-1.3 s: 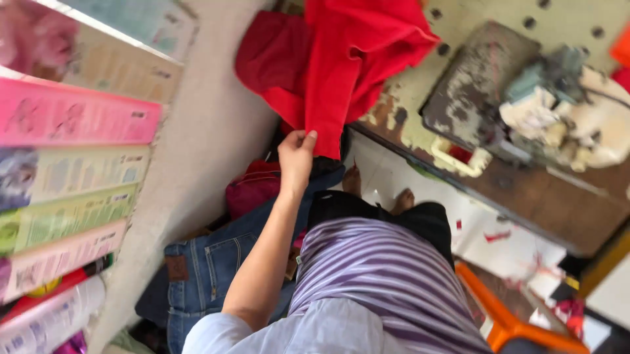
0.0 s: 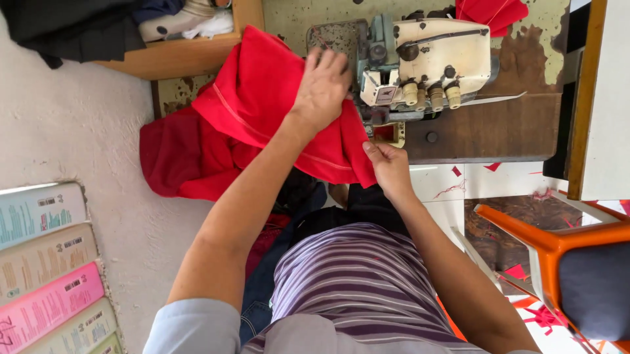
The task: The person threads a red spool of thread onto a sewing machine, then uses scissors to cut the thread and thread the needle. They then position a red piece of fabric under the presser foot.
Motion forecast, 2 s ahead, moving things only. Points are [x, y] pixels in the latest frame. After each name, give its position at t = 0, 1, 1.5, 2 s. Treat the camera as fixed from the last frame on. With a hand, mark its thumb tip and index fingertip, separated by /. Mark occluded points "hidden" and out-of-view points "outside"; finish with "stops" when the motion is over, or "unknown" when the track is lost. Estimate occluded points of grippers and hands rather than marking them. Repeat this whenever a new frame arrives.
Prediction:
left hand: [342, 95]/[339, 81] [361, 89]/[358, 57] [357, 88]/[349, 52] [362, 75]/[366, 34]
right hand: [365, 145]/[365, 159] [366, 136]/[383, 158] [368, 131]/[388, 155] [368, 133]/[365, 151]

